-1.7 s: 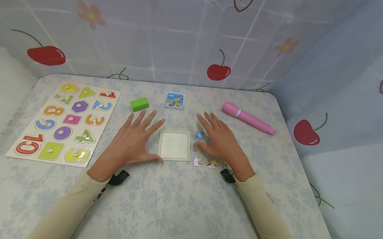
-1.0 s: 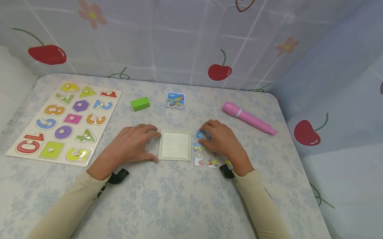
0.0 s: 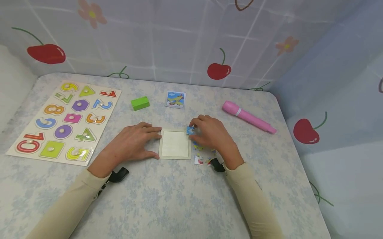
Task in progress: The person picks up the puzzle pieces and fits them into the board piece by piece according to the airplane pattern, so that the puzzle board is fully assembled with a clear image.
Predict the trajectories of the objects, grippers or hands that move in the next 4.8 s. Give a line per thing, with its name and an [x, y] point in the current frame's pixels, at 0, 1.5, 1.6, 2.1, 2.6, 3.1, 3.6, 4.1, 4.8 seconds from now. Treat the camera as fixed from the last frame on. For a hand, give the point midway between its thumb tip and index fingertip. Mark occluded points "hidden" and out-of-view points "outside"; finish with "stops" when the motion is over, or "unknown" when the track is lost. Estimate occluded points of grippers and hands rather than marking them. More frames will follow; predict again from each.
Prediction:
blue sky corner puzzle piece: [191, 131] [168, 135] stops
right hand: [192, 133] [169, 138] [168, 137] [168, 138] [173, 136] [189, 132] [203, 131] [211, 132] [216, 135]

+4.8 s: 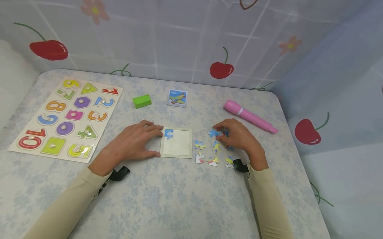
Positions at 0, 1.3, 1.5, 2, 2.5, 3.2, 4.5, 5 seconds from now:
blue sky edge puzzle piece: [215, 133] [201, 129] [199, 128] [191, 129] [184, 131] [178, 133] stops
right hand: [217, 134] [204, 130] [201, 129] [193, 131] [187, 132] [181, 134] [180, 136] [183, 133]

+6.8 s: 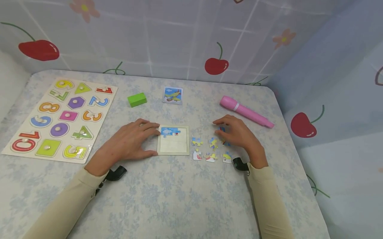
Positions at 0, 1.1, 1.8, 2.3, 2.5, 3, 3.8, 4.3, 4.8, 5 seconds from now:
airplane tail corner puzzle piece: [223, 130] [222, 131] [216, 132] [210, 130] [207, 128] [200, 126] [190, 130] [184, 131] stops
right hand: [217, 128] [221, 132] [215, 133] [210, 133] [207, 131] [200, 128] [189, 132] [184, 133] stops

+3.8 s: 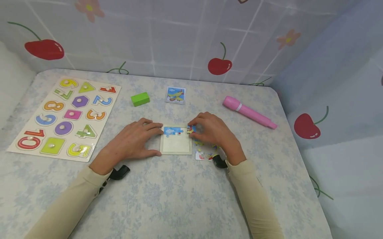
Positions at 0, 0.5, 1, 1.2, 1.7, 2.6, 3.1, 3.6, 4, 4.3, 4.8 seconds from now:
right hand: [192, 132] [186, 133] [185, 134] [184, 134] [185, 135] [198, 132] [200, 137] [200, 141] [201, 141] [201, 141] [198, 140]

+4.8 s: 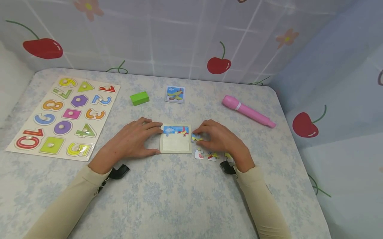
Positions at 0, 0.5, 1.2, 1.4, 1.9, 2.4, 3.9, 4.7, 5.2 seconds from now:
blue and yellow edge puzzle piece: [197, 138] [187, 138] [179, 136] [176, 137] [171, 138] stops
right hand: [198, 139] [189, 138] [180, 137] [178, 137] [173, 139] [170, 140] [189, 135] [205, 138] [212, 140]

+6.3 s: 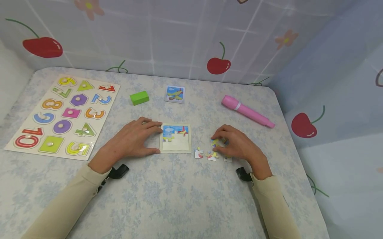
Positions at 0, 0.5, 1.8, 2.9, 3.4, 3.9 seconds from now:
yellow airplane body puzzle piece: [215, 143] [213, 141] [189, 134] [178, 137] stops
right hand: [215, 146] [213, 144] [191, 137] [177, 140] stops

